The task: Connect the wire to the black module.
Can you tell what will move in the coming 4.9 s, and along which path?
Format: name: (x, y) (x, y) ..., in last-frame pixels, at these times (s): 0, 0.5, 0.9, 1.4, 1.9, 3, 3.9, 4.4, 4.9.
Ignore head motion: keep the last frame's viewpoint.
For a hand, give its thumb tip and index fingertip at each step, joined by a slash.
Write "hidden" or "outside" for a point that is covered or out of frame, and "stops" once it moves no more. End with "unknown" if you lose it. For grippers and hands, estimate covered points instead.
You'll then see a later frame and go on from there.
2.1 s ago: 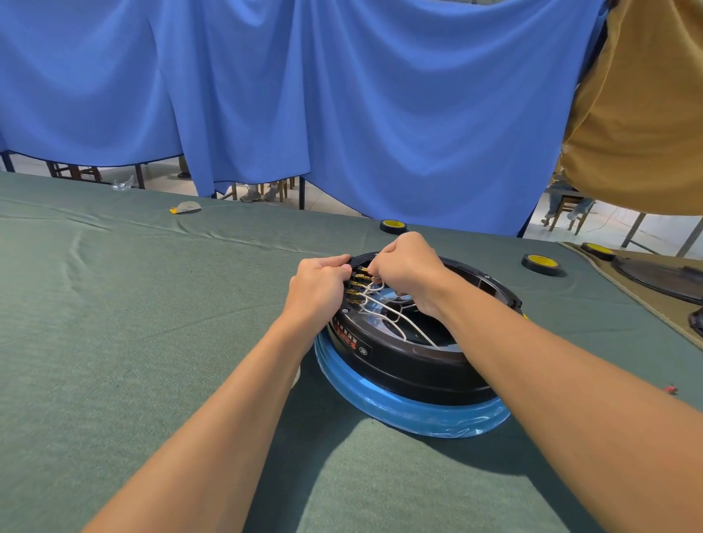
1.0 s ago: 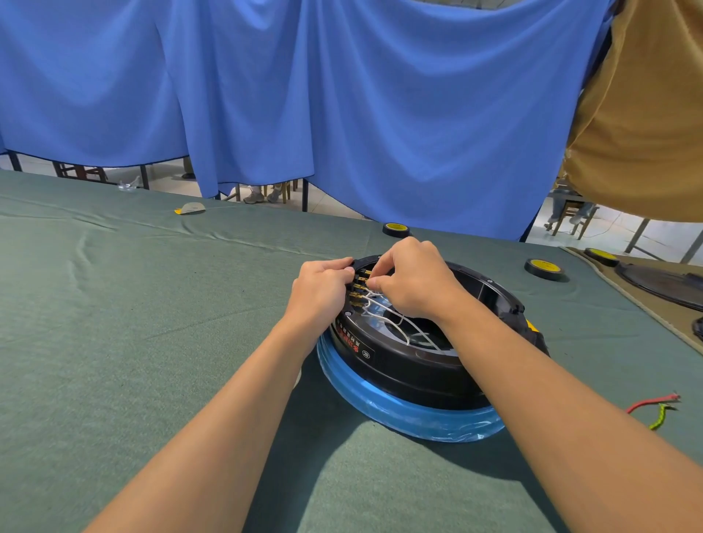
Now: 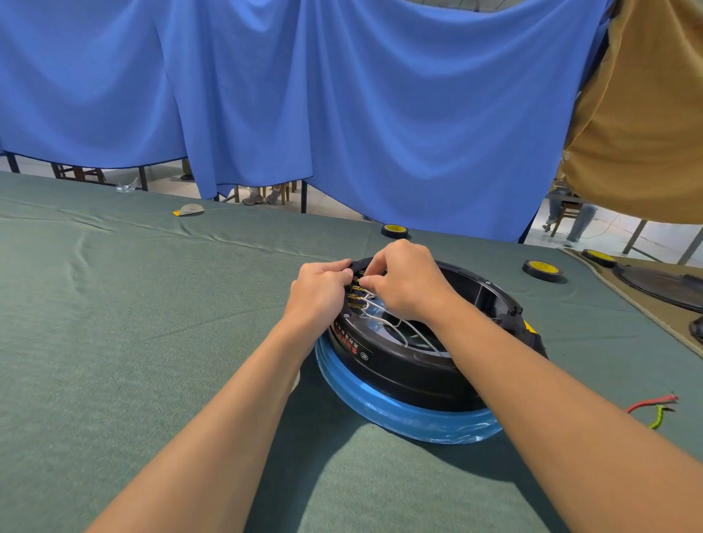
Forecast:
left hand: (346, 272)/(351, 261) (345, 271)/(350, 260) (346, 272)/(349, 261) (334, 281)/(362, 246) (395, 281)/(408, 261) (460, 283)/(456, 291) (461, 291)/(462, 302) stops
right hand: (359, 274)/(363, 276) (370, 274)/(365, 277) (364, 266)/(361, 273) (499, 303)/(497, 291) (492, 282)/(490, 277) (482, 290)/(476, 272) (484, 286)/(474, 271) (485, 286)/(473, 271) (485, 288)/(469, 266)

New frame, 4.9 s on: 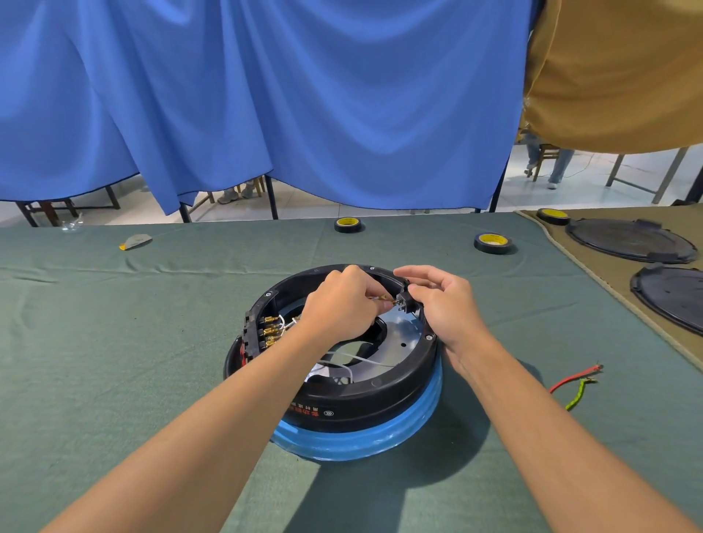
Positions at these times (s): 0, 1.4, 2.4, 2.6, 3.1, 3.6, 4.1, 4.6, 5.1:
short yellow-green wire: (580, 392) (565, 398) (441, 299) (412, 301) (390, 302) (394, 309) hidden hidden hidden
left hand: (389, 295)/(394, 300) (492, 358)/(481, 339) (414, 292)/(417, 304) (391, 300)/(393, 298) (382, 290)/(390, 291) (392, 305)/(395, 308) (397, 308)/(392, 311) (393, 296)/(394, 298) (386, 296)/(387, 295)
right hand: (413, 289)/(392, 272) (564, 399)/(552, 402) (475, 306)/(467, 302) (441, 300)/(438, 297) (413, 277)/(408, 272) (425, 283)/(413, 280) (417, 284)/(409, 282) stops

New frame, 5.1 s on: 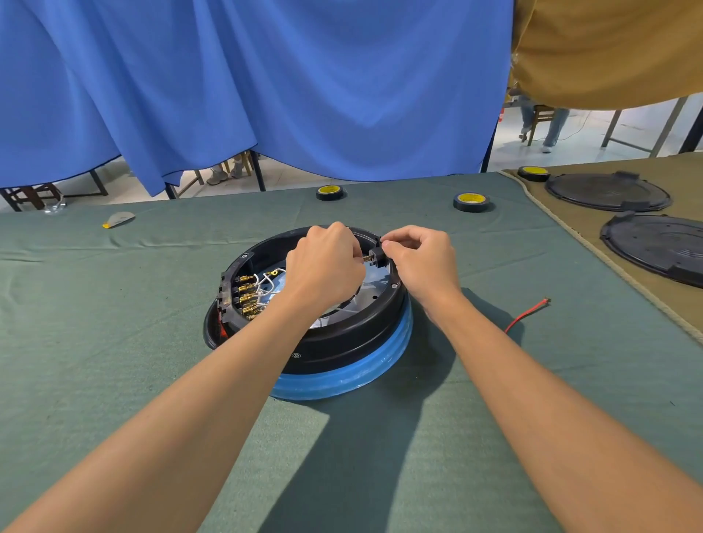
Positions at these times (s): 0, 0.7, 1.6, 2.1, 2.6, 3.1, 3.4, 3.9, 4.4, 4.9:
short red wire: (526, 313) (526, 313) (526, 313) (526, 313) (526, 313) (526, 313) (526, 313) (526, 313) (526, 313) (517, 346)
left hand: (356, 251)/(359, 251) (359, 247)/(358, 247) (363, 246)/(369, 245) (362, 251)/(360, 253) (362, 249)/(361, 249) (365, 246)/(364, 250) (362, 249)/(360, 249) (372, 239)/(363, 249) (423, 287)/(410, 268) (425, 278)/(414, 276)
right hand: (385, 238)/(377, 238) (386, 239)/(378, 239) (387, 241)/(380, 241) (386, 241)/(378, 241) (387, 241)/(378, 240) (386, 242)/(377, 240) (385, 240)/(379, 241) (391, 243)/(382, 247) (510, 314)/(480, 313) (508, 324)/(507, 325)

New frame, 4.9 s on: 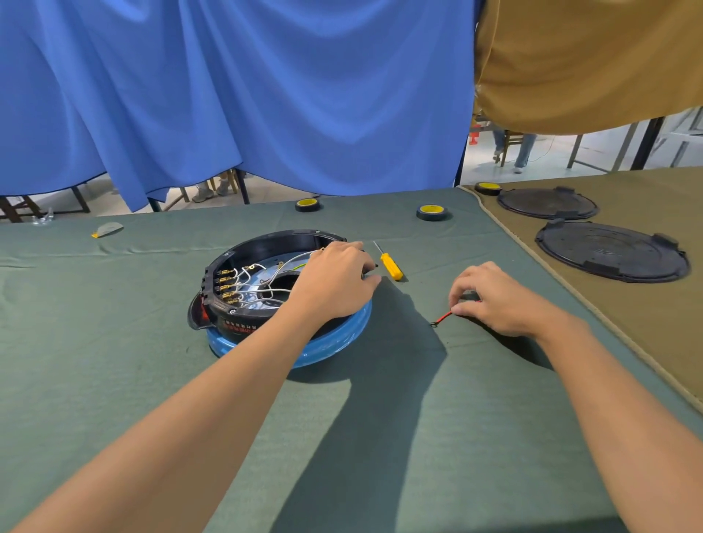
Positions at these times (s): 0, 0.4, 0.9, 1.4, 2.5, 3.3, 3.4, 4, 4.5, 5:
short red wire: (445, 316) (387, 260) (324, 240) (325, 240) hidden hidden hidden hidden hidden hidden
left hand: (379, 269)/(372, 269) (387, 248)/(385, 257) (298, 227)/(302, 239) (333, 234)/(333, 240) (333, 251)/(328, 249) (331, 256)/(327, 253) (332, 254)/(326, 254) (328, 254)/(322, 257) (332, 255)/(325, 257) (337, 251)/(318, 265)
right hand: (450, 309)/(450, 310) (398, 264)/(395, 268) (367, 250)/(358, 246) (341, 242)/(336, 218) (351, 244)/(345, 242) stops

